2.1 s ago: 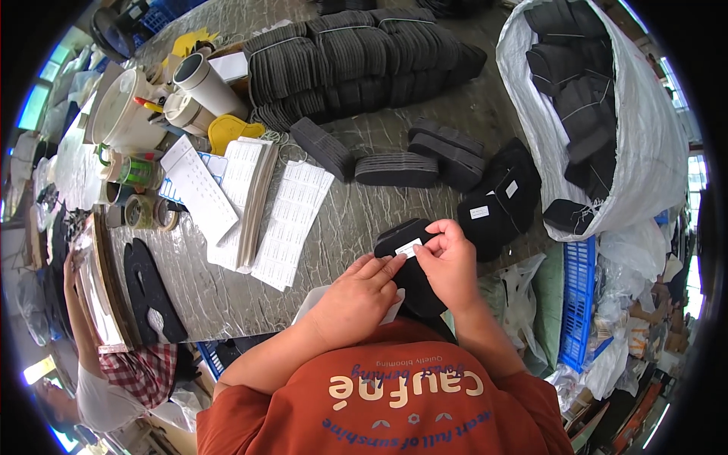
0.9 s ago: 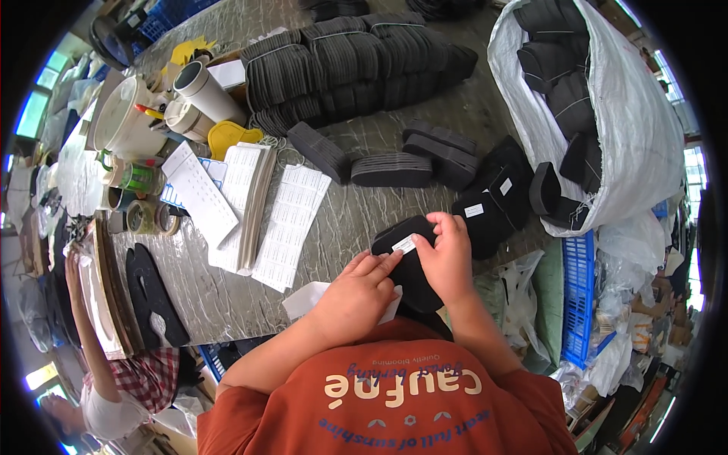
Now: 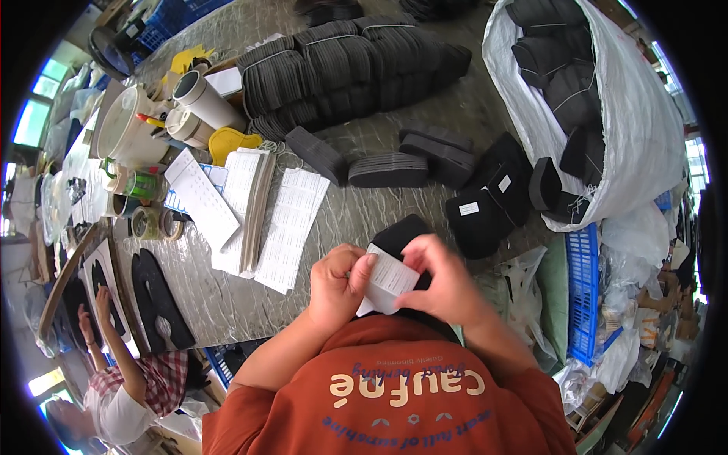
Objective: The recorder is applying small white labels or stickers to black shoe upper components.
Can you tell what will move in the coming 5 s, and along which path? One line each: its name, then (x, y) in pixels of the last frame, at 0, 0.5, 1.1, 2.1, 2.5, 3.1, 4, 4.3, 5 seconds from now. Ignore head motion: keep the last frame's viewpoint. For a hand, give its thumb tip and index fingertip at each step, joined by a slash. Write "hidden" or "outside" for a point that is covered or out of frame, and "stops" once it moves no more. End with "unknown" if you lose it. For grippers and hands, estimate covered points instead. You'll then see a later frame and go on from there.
white label backing sheet: (387, 280) (375, 280) (310, 274) (312, 262) (384, 293) (304, 275) (325, 250) (321, 253) (390, 285)
black shoe tongue piece: (400, 237) (400, 237) (400, 237) (411, 271) (469, 233) (478, 221) (478, 221) (478, 221) hidden
black shoe tongue piece: hidden hidden hidden hidden (412, 265) (412, 265) (406, 266) (404, 263) (463, 205)
left hand: (374, 265)/(364, 272) (370, 270)/(362, 271) (380, 302)/(376, 293) (380, 299)/(378, 288) (374, 296)/(376, 286) (374, 296)/(371, 291) (382, 301)/(379, 289) (380, 301)/(377, 291) (375, 279)/(378, 278)
right hand: (399, 285)/(412, 247) (391, 278)/(398, 259) (415, 246)/(420, 249) (415, 241)/(425, 231) (475, 207)/(483, 201) (420, 247)/(424, 247) (409, 244)/(422, 227) (412, 243)/(426, 230) (422, 261)/(427, 250)

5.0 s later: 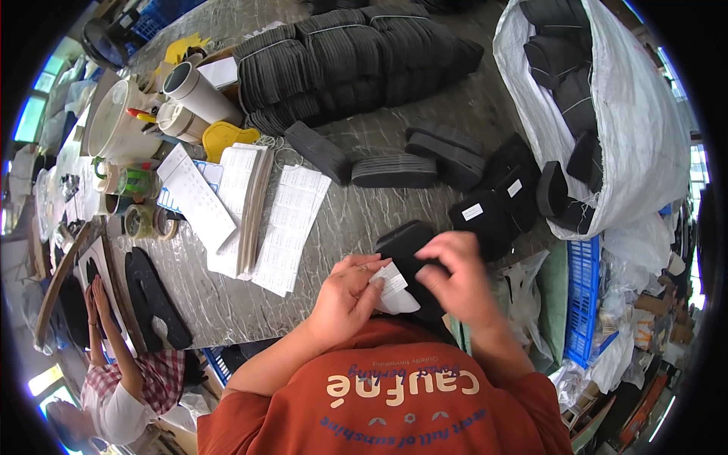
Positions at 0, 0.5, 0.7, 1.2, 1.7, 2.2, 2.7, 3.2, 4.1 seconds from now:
white label backing sheet: (394, 291) (300, 302) (301, 300) (302, 303) (315, 272) (314, 305) (386, 306) (396, 297) (391, 319)
black shoe tongue piece: (409, 250) (409, 250) (409, 250) (409, 250) (417, 280) (417, 277) (427, 278) (457, 259) (481, 225)
left hand: (378, 285)/(380, 284) (379, 306)/(376, 303) (379, 305)/(377, 301) (380, 305)/(380, 300) (387, 306)/(383, 298) (380, 311)/(379, 304) (369, 302)/(376, 299) (389, 285)/(390, 281) (388, 313)/(376, 304)
right hand: (427, 267)/(432, 256) (423, 257)/(427, 259) (420, 258)/(424, 262) (417, 256)/(421, 259) (417, 251)/(423, 255) (428, 240)/(438, 242) (451, 243)/(454, 246) (480, 235)/(488, 238) (413, 252)/(415, 253)

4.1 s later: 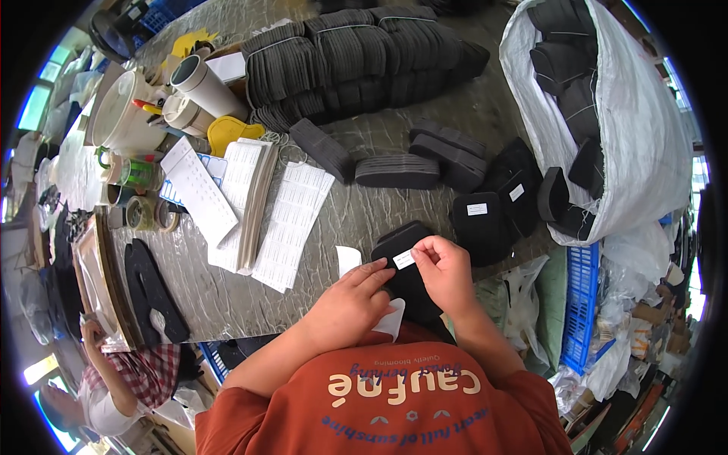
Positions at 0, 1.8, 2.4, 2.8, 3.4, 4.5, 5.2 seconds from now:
white label backing sheet: (389, 318) (474, 285) hidden hidden hidden hidden hidden
black shoe tongue piece: (412, 282) (412, 282) (412, 282) (468, 228) hidden hidden hidden
stack of labeled black shoe pieces: (502, 201) (502, 201) (502, 201) (493, 208) (499, 218) (495, 241) (461, 245)
pile of unlabeled black shoe pieces: (407, 271) (402, 250) (350, 228) stops
left hand: (387, 312)/(375, 303) (431, 305)/(445, 286) (416, 279)/(417, 247) (443, 230)/(418, 220) (430, 221)/(432, 222) (478, 252)/(432, 191) (388, 208)/(395, 207)
right hand: (413, 252)/(416, 253) (507, 289)/(507, 285) (520, 294)/(532, 294) (476, 225)/(491, 211) (500, 218)/(506, 204) (488, 247)/(480, 203) (463, 252)/(454, 216)

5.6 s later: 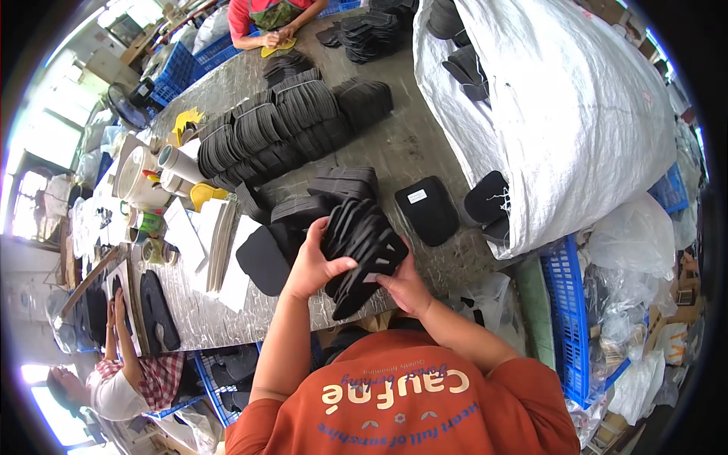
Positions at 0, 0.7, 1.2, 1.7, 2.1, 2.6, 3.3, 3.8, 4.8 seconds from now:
stack of labeled black shoe pieces: (361, 255) (352, 272) (345, 284) (354, 282) (355, 278) (361, 271) (359, 263) (350, 255) (344, 257)
small stack of labeled black pieces: (427, 210) (427, 210) (427, 210) (427, 210) (427, 210) (427, 210) (417, 208) (440, 238) hidden
left hand: (353, 265)/(333, 222) (309, 270)/(321, 252) (312, 296)/(320, 270) (325, 305)/(318, 264) (352, 323)/(317, 269) (366, 318)/(337, 251) (358, 271)/(339, 238) (416, 268)/(398, 222) (331, 253)/(329, 233)
right hand: (376, 279)/(387, 242) (379, 306)/(373, 232) (380, 293)/(361, 236) (390, 307)/(379, 236) (379, 300)/(376, 234) (383, 310)/(373, 241) (403, 224)/(422, 182) (432, 250)/(457, 215) (391, 251)/(394, 225)

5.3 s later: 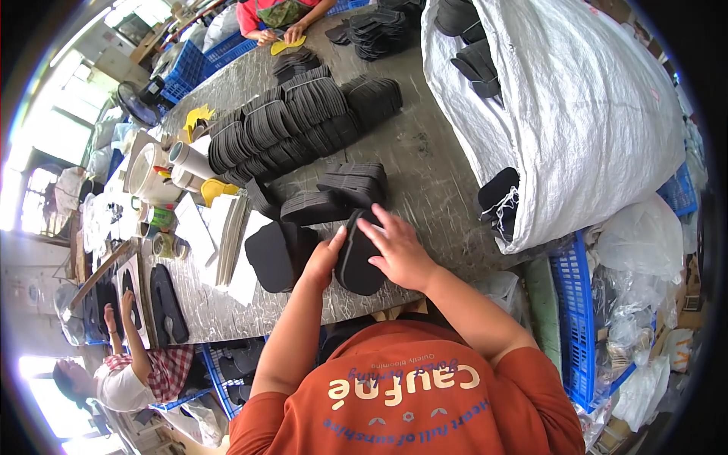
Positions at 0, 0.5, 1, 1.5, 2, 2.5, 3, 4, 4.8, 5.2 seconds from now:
stack of labeled black shoe pieces: (361, 255) (398, 242) (390, 261) (383, 242) (309, 230) (367, 240) (385, 168) (373, 81) (363, 92) (374, 95)
rubber band: hidden hidden hidden hidden (325, 230) (291, 234) (368, 198) (336, 58) stops
left hand: (345, 231)/(348, 240) (385, 299)/(371, 219) (393, 290)/(376, 222) (269, 213)/(266, 211) (284, 218)/(288, 212) (251, 219)/(279, 216) (320, 262)/(329, 226) (222, 163)/(222, 167) (227, 168)/(218, 166) (211, 172)/(223, 174)
right hand: (372, 264)/(364, 222) (402, 274)/(431, 218) (404, 274)/(364, 231) (420, 272)/(392, 207) (296, 224)/(322, 169) (394, 266)/(377, 187) (402, 178)/(408, 125) (383, 60)/(390, 70) (387, 81)/(378, 84) (403, 70)/(390, 88)

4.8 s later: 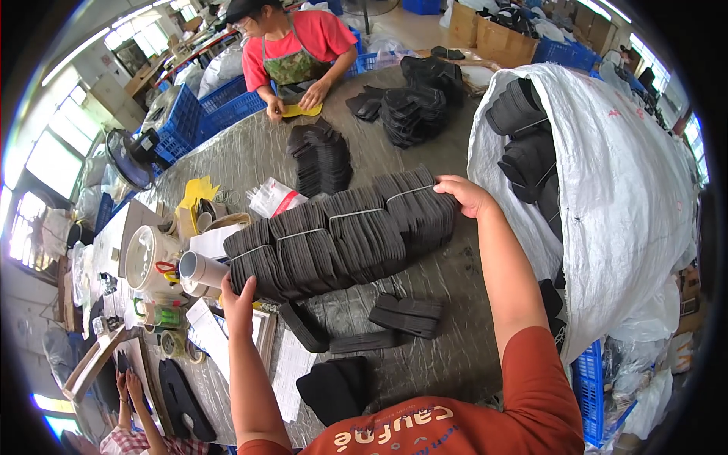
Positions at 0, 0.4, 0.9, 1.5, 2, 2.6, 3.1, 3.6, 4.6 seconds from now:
thin stack of dark gray pieces: (363, 341) (363, 341) (363, 341) (363, 341) (363, 341) (363, 341) (429, 350) (459, 362) hidden
thick stack of dark gray pieces: (406, 315) (406, 315) (406, 315) (449, 341) (446, 335) (473, 388) (457, 372) (452, 375) (438, 367)
left hand: (249, 278)/(235, 269) (228, 277)/(239, 274) (259, 352)/(252, 341) (430, 362)/(433, 323) (426, 357)/(428, 318) (440, 384)/(431, 348) (430, 364)/(431, 348) (439, 376)/(428, 338) (417, 387)/(403, 351)
right hand: (433, 187)/(421, 186) (451, 172)/(428, 185) (437, 311)/(454, 260) (457, 359)/(471, 342) (477, 360)/(479, 353) (475, 398)/(500, 361) (471, 390)/(468, 362) (449, 393)/(481, 347) (459, 354)/(461, 350)

